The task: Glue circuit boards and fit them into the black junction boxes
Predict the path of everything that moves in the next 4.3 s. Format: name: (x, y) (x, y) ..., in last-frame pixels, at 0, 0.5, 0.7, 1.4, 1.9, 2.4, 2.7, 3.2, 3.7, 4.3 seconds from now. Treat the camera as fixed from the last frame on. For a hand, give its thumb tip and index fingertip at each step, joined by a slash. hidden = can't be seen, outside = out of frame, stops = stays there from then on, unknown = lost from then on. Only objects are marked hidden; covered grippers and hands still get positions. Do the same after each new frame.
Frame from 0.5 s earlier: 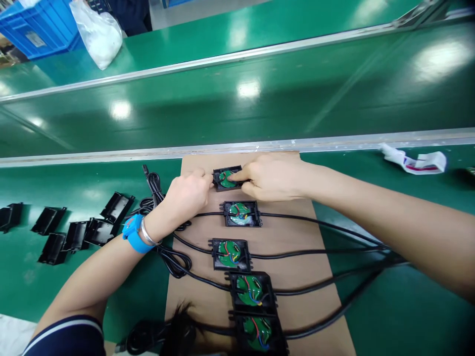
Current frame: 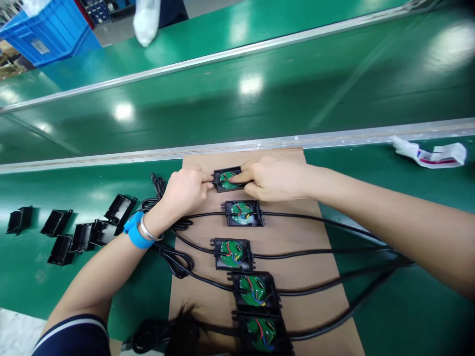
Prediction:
left hand: (209, 184)/(211, 184) (204, 189)/(204, 193) (205, 189)/(205, 190) (219, 195)/(229, 190) (219, 200)/(230, 199) (224, 200)/(235, 190) (216, 202)/(236, 186) (221, 200)/(236, 188) (205, 189)/(208, 189) (195, 326)/(208, 256)
right hand: (246, 185)/(231, 186) (246, 193)/(231, 190) (247, 192)/(233, 191) (254, 192)/(237, 186) (248, 185)/(249, 191) (252, 187)/(245, 189) (247, 185)/(246, 188) (247, 184)/(243, 189) (216, 202)/(215, 190) (307, 326)/(277, 252)

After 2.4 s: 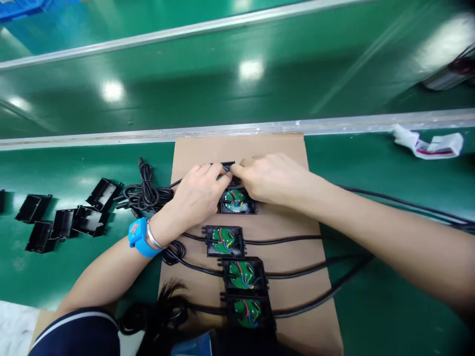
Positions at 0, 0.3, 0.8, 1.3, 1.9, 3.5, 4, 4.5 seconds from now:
bunch of wired black junction boxes: (225, 241) (222, 238) (222, 236) (223, 238) (226, 244) (237, 207) (153, 62) (67, 100)
left hand: (216, 186)/(228, 176) (208, 188)/(229, 172) (213, 186)/(229, 174) (196, 174)/(200, 175) (183, 308)/(197, 243) (139, 209)/(146, 190) (103, 103)/(94, 84) (76, 174)/(82, 162)
right hand: (245, 173)/(238, 176) (240, 171)/(239, 174) (240, 170)/(236, 176) (208, 189)/(208, 176) (289, 304)/(267, 238) outside outside unknown

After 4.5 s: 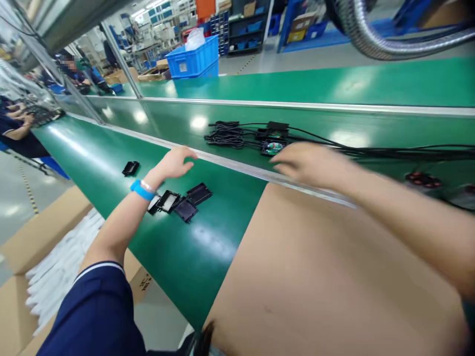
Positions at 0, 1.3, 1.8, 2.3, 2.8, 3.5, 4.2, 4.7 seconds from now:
black junction box shell: (152, 174) (152, 174) (152, 174) (154, 179) (340, 206) (338, 203) (361, 225) (361, 225)
black junction box shell: (154, 205) (206, 212) (335, 255) (343, 248) stops
black junction box shell: (168, 202) (247, 239) (327, 279) (322, 277) (319, 259) (344, 282) stops
black junction box shell: (185, 210) (262, 269) (318, 314) (320, 313) (315, 297) (328, 316) stops
black junction box shell: (198, 194) (291, 301) outside outside (308, 338) hidden hidden hidden
left hand: (191, 164)/(197, 158) (216, 214)/(219, 213) (314, 256)/(343, 255) (155, 186)/(154, 184) (344, 208)/(329, 207) (324, 214)/(329, 209) unknown

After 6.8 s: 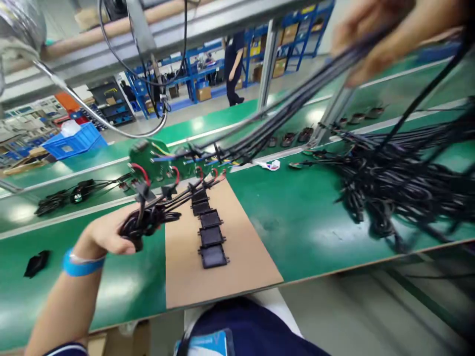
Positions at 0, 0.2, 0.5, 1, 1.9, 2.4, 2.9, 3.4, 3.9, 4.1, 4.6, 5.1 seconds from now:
bunch of cables with round green circuit boards: (182, 163) (208, 215) (216, 237) (219, 239) (226, 247) (226, 247) (220, 235) (224, 242) (222, 239) (218, 228) (216, 223) (215, 222)
left hand: (141, 252)/(170, 203) (140, 256)/(158, 213) (171, 275)/(174, 229) (180, 231)/(179, 234) (178, 210)/(179, 208) (176, 206)/(175, 206) (190, 227)/(190, 230) (187, 220)/(184, 223) (198, 245)/(198, 247) (195, 230)/(197, 230) (194, 230)/(192, 229) (203, 259)/(203, 263)

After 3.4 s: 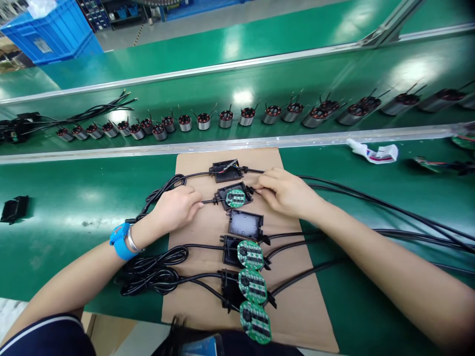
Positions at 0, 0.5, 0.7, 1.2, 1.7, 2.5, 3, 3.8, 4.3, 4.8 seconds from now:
white glue tube: (374, 152) (374, 152) (374, 152) (374, 152) (374, 152) (374, 152) (374, 152) (374, 152) (361, 137) (296, 193)
bunch of cables with round green circuit boards: (246, 247) (251, 254) (250, 237) (243, 221) (244, 222) (244, 220) (246, 222) (237, 214) (243, 223) (243, 223)
left hand: (199, 203)/(193, 204) (210, 247)/(209, 248) (211, 227)/(212, 226) (207, 225)/(204, 220) (215, 272)/(213, 273) (184, 248)/(186, 243) (205, 294)/(211, 277) (192, 277)/(192, 274) (238, 228)/(231, 215) (308, 206)/(279, 206)
right hand: (260, 187)/(257, 193) (252, 258)/(258, 258) (266, 242)/(265, 232) (267, 222)/(263, 218) (253, 291)/(261, 296) (255, 251)/(255, 247) (279, 300)/(275, 297) (274, 273)/(279, 273) (375, 126)/(382, 133) (308, 199)/(303, 208)

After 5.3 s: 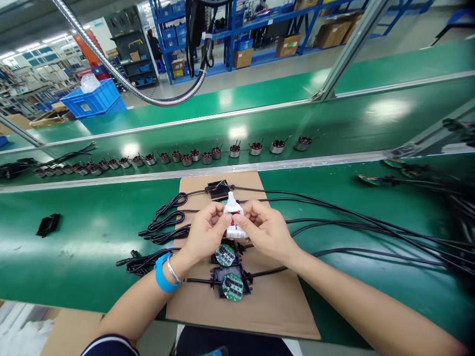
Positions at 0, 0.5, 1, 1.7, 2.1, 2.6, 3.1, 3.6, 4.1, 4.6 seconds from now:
white glue tube: (235, 218) (230, 214) (237, 215) (249, 190) (241, 186) (226, 184) (221, 186) (220, 185) (223, 184) (231, 183)
left hand: (237, 215)/(231, 215) (234, 217)/(232, 215) (237, 219)/(236, 224) (220, 191)/(220, 185) (218, 198)/(223, 196) (218, 204)/(228, 195) stops
right hand: (235, 217)/(240, 220) (234, 220)/(237, 220) (235, 220)/(235, 208) (247, 193)/(246, 195) (237, 188)/(246, 197) (220, 188)/(236, 191) (215, 191)/(232, 190) (215, 190)/(230, 189) (217, 189)/(233, 188) (225, 186)/(242, 185)

